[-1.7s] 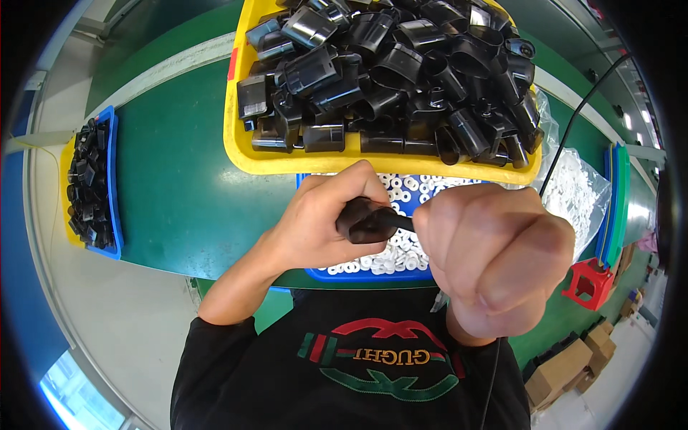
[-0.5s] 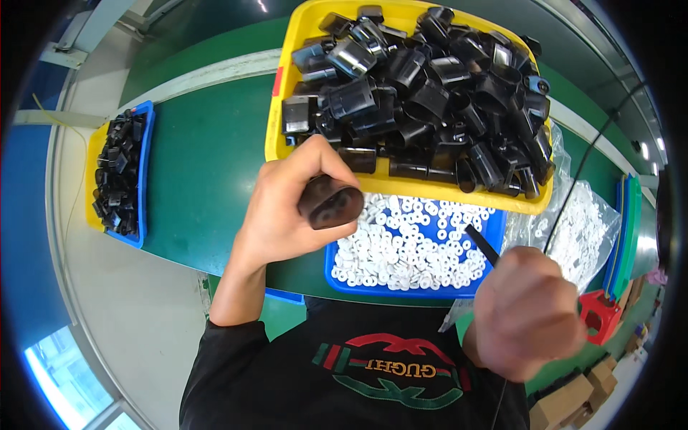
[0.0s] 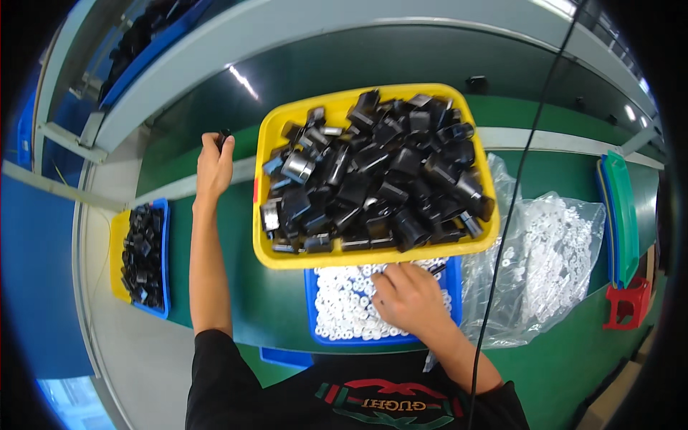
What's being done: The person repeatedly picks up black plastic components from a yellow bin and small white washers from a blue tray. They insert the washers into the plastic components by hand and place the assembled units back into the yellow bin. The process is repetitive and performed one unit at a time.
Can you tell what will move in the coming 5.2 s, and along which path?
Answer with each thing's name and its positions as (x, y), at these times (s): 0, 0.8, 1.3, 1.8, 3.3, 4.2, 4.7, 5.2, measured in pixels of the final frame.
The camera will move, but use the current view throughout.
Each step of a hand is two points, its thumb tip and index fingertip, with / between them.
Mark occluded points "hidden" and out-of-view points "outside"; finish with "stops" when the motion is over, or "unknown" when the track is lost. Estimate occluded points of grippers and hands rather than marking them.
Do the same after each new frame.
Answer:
black rod tool: hidden hidden hidden hidden (425, 291) (415, 322) (392, 348) (389, 334)
black plastic housing: (222, 140) (309, 86) (309, 86) (309, 86) (309, 86) hidden hidden hidden
black plastic housing: hidden hidden hidden (257, 169) (347, 294) (354, 303) (346, 312) (350, 310)
small white washer: hidden hidden hidden hidden (403, 281) (390, 313) hidden hidden
left hand: (229, 137)/(220, 139) (260, 138)/(259, 128) (273, 174)/(264, 157) (266, 163)/(263, 160) (361, 307)/(351, 279) (347, 330)/(346, 288) (330, 341)/(338, 293) (337, 330)/(331, 293)
right hand: (382, 291)/(380, 280) (378, 293)/(384, 284) (373, 292)/(373, 284) (380, 289)/(381, 281) (396, 285)/(403, 272) (374, 325)/(388, 304) (341, 345)/(352, 313) (340, 336)/(357, 294)

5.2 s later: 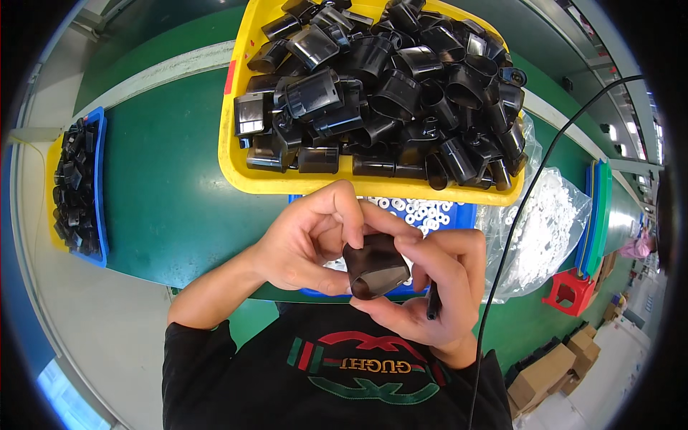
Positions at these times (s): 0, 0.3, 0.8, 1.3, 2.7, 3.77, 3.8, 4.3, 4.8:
black rod tool: (433, 302) (417, 299) (440, 306) (450, 259) hidden hidden hidden (464, 221) (439, 225)
black plastic housing: (375, 266) (373, 255) (401, 265) (366, 252) (353, 249) (352, 245) (351, 245) (339, 247) (183, 31)
left hand: (353, 292)/(350, 241) (360, 283)/(354, 238) (349, 234)/(342, 209) (353, 272)/(395, 228) (375, 267)/(372, 241) (365, 263)/(364, 233) (363, 262)/(363, 232) (344, 267)/(355, 243) (169, 18)/(200, 24)
right hand: (352, 298)/(396, 246) (347, 279)/(383, 229) (382, 280)/(406, 232) (440, 306)/(445, 273) (386, 289)/(415, 299) (390, 279)/(418, 289) (394, 279)/(422, 289) (414, 269)/(422, 267) (375, 236)/(375, 218)

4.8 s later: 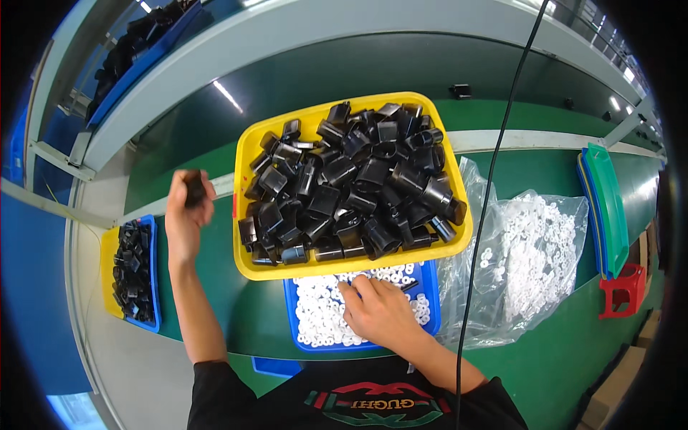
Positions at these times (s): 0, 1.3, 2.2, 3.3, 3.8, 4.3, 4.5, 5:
black rod tool: (410, 286) (408, 282) hidden hidden hidden (375, 342) (377, 344) (380, 358)
black plastic housing: (193, 189) hidden (248, 124) hidden hidden hidden hidden hidden
black plastic housing: hidden hidden (288, 291) (323, 304) (328, 303) (333, 317) (332, 319) (339, 330)
left hand: (184, 180)/(205, 176) (297, 137)/(283, 126) (296, 314)/(293, 265) (312, 315)/(323, 286) (315, 313)/(323, 286) (326, 326)/(322, 293) (325, 329)/(321, 294) (291, 299)/(285, 282)
right hand: (355, 304)/(351, 291) (350, 303)/(352, 295) (355, 301)/(352, 296) (372, 299)/(372, 289) (374, 302)/(376, 293) (339, 335)/(336, 306) (342, 335)/(336, 303) (346, 340)/(341, 314)

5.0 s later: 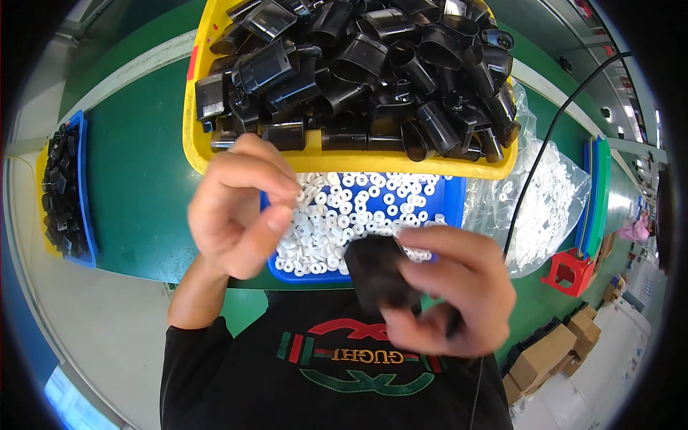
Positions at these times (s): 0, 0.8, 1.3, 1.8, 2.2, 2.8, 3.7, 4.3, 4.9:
black rod tool: (454, 325) (432, 298) (409, 315) (433, 298) (357, 265) (421, 240) (460, 223) (445, 217) (444, 216)
black plastic housing: (381, 274) (373, 252) (335, 275) (328, 257) (337, 259) (331, 260) (277, 240) (196, 1) outside
left hand: (288, 214)/(286, 186) (298, 223)/(311, 206) (343, 282)/(382, 230) (343, 275)/(349, 251) (347, 276)/(356, 248) (353, 279)/(352, 245) (294, 299)/(293, 218) (208, 5)/outside outside
right hand: (380, 287)/(399, 253) (375, 269)/(385, 234) (351, 289)/(347, 256) (531, 377)/(530, 371) (386, 345)/(407, 351) (374, 314)/(385, 326) (379, 209)/(380, 192) (368, 196)/(368, 177) (367, 201)/(369, 192)

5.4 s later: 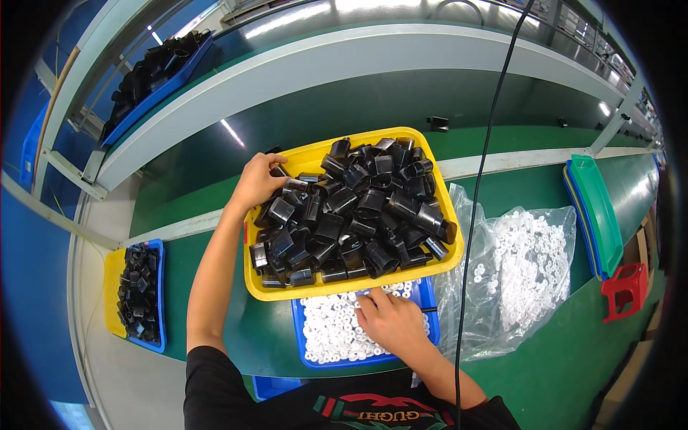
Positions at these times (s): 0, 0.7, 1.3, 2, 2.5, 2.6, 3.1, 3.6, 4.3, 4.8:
black rod tool: (429, 310) (406, 329) hidden hidden (380, 328) (368, 327) (350, 320) (376, 318) (411, 314) (446, 304)
black plastic housing: (278, 173) (358, 331) (368, 339) (368, 349) (359, 341) (358, 339) (359, 340) (359, 341) (329, 333) (230, 272)
left hand: (286, 178)/(281, 159) (355, 336)/(358, 306) (353, 343)/(356, 308) (367, 355)/(364, 310) (354, 343)/(358, 320) (355, 346)/(357, 318) (358, 348)/(360, 321) (359, 352)/(361, 323) (340, 337)/(333, 313) (204, 274)/(238, 256)
right hand: (368, 309)/(372, 309) (386, 320)/(390, 312) (358, 352)/(359, 317) (355, 355)/(351, 317) (415, 348)/(430, 357) (404, 349)/(420, 358) (369, 353)/(378, 358) (362, 350)/(376, 357) (462, 301)/(467, 306) (387, 315)/(383, 307)

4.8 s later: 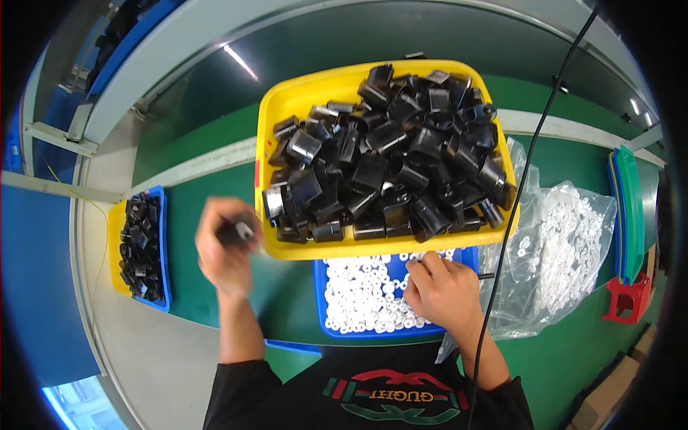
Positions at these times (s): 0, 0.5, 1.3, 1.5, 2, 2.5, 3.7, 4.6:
black rod tool: (486, 276) (475, 269) (472, 267) (473, 266) (475, 268) hidden (419, 311) hidden
black plastic housing: (235, 231) (252, 103) hidden hidden hidden hidden hidden hidden
black plastic housing: hidden (339, 109) (365, 93) (360, 98) (343, 291) (385, 295) (413, 291) (410, 301)
left hand: (201, 240)/(246, 208) (261, 102)/(245, 99) (368, 105)/(368, 82) (366, 109)/(365, 84) (356, 328)/(371, 277) (379, 323)/(388, 276) (383, 307)/(383, 271) (355, 292)/(368, 276)
right hand: (419, 279)/(417, 270) (406, 283)/(408, 280) (404, 280)/(407, 278) (405, 279)/(408, 275) (405, 285)/(411, 284) (405, 292)/(416, 294) (382, 312)/(397, 279) (396, 310)/(401, 281)

